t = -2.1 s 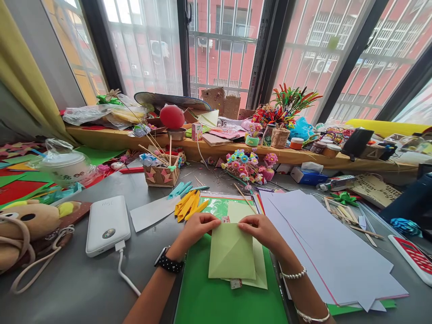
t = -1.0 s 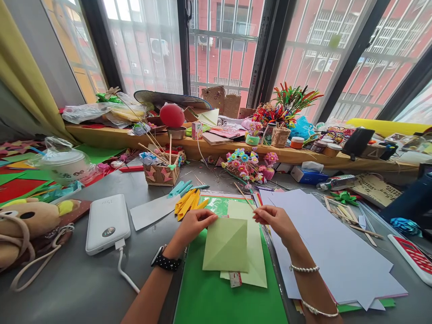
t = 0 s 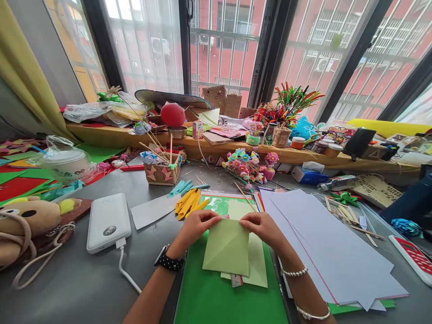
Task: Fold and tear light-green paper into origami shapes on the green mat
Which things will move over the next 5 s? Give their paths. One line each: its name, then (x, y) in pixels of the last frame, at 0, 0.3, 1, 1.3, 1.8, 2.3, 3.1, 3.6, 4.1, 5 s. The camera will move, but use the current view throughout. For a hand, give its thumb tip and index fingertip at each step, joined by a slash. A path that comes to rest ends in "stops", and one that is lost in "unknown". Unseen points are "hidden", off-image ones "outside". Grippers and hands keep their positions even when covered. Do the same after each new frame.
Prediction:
right hand: (240, 223)/(238, 228) (248, 213)/(244, 216) (238, 225)/(235, 230) (247, 213)/(243, 216) (236, 226)/(233, 231) (238, 222)/(235, 225) (249, 214)/(245, 217) (236, 225)/(234, 231) (252, 211)/(249, 215) (239, 222)/(235, 231)

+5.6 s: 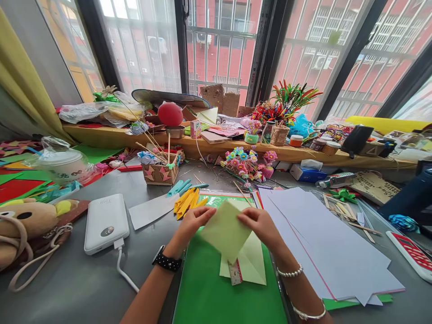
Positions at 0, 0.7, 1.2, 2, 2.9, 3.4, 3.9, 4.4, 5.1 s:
creased light-green paper sheet: (227, 231) (230, 211) (231, 210) (232, 213) (226, 232) (227, 233) (226, 233) (226, 235) (234, 245)
left hand: (219, 212)/(220, 218) (219, 215)/(217, 219) (217, 214)/(217, 215) (218, 214)/(218, 214) (217, 212)/(211, 222) (218, 213)/(211, 222) (218, 213)/(209, 223) (217, 211)/(211, 222) (222, 228)/(220, 234)
right hand: (238, 217)/(238, 223) (243, 210)/(242, 212) (244, 208)/(244, 207) (245, 207)/(244, 205) (238, 214)/(237, 220) (236, 215)/(237, 222) (236, 215)/(236, 223) (236, 215)/(238, 225) (237, 219)/(250, 228)

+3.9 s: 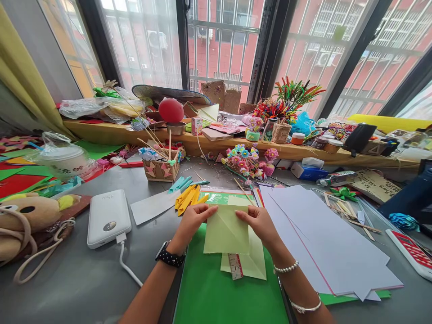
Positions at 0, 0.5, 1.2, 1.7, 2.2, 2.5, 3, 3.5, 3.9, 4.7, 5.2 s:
creased light-green paper sheet: (227, 229) (227, 230) (235, 241) (236, 252) (227, 212) (229, 208) (231, 214) (225, 257) (226, 261) (232, 228) (228, 208)
left hand: (219, 209)/(210, 219) (218, 208)/(212, 218) (223, 224)/(221, 229) (224, 232)/(222, 237) (215, 208)/(215, 210) (216, 207)/(215, 209) (221, 215)/(218, 219) (227, 228)/(228, 230) (227, 225)/(223, 229) (217, 210)/(214, 214) (221, 214)/(220, 216)
right hand: (237, 212)/(237, 219) (237, 212)/(239, 221) (238, 216)/(251, 224) (237, 218)/(238, 223) (240, 212)/(238, 212) (240, 209)/(239, 213) (244, 208)/(242, 214) (232, 236)/(236, 243) (231, 238)/(236, 245) (242, 215)/(241, 220) (241, 209)/(239, 212)

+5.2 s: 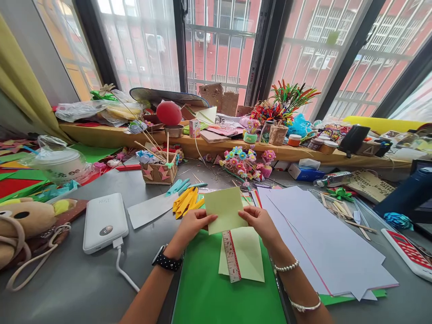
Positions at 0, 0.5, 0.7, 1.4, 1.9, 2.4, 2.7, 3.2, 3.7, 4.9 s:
creased light-green paper sheet: (225, 210) (224, 199) (223, 198) (229, 201) (235, 209) (233, 206) (228, 217) (227, 199) (231, 189) (246, 166)
left hand: (218, 216)/(218, 218) (213, 209)/(213, 210) (212, 208)/(210, 209) (225, 221)/(215, 192) (231, 235)/(234, 209) (230, 227)/(237, 227) (225, 219)/(228, 206) (200, 198)/(200, 192) (223, 175)/(224, 174) (240, 165)/(240, 160)
right hand: (239, 211)/(237, 214) (240, 210)/(239, 215) (238, 210)/(236, 213) (233, 213)/(232, 218) (233, 224)/(230, 221) (233, 220)/(231, 221) (229, 227)/(224, 225) (264, 196)/(258, 197) (268, 192)/(263, 191) (249, 163)/(243, 160)

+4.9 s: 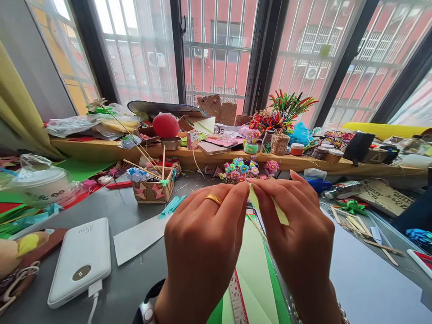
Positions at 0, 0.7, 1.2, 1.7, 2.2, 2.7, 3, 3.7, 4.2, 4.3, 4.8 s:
creased light-green paper sheet: (255, 198) (255, 204) (257, 209) (258, 213) (251, 214) (239, 273) (243, 274) (246, 278) (247, 278) (247, 278) (234, 246)
left hand: (248, 198)/(247, 189) (249, 200)/(251, 191) (251, 202)/(254, 193) (251, 204)/(255, 195) (243, 203)/(245, 203) (240, 239)/(240, 238) (239, 237)/(238, 245) (241, 238)/(241, 246) (239, 238)/(241, 247) (240, 238)/(241, 247) (232, 219)/(234, 223)
right hand: (260, 194)/(251, 188) (261, 197)/(253, 193) (263, 197)/(254, 193) (263, 196)/(254, 192) (256, 203)/(249, 200) (253, 244)/(254, 251) (255, 243)/(254, 246) (258, 242)/(255, 243) (256, 239)/(254, 240) (256, 239)/(255, 239) (246, 227)/(244, 227)

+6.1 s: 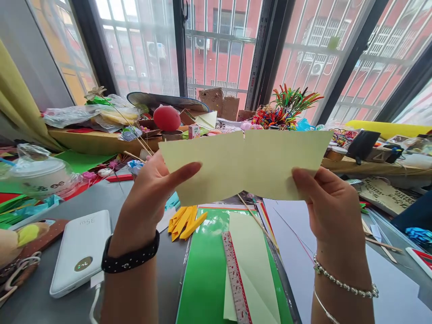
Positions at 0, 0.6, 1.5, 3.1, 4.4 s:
creased light-green paper sheet: (243, 165) (246, 172) (245, 179) (240, 164) (247, 166)
left hand: (203, 164)/(204, 156) (216, 179)/(208, 168) (212, 168)/(205, 162) unknown

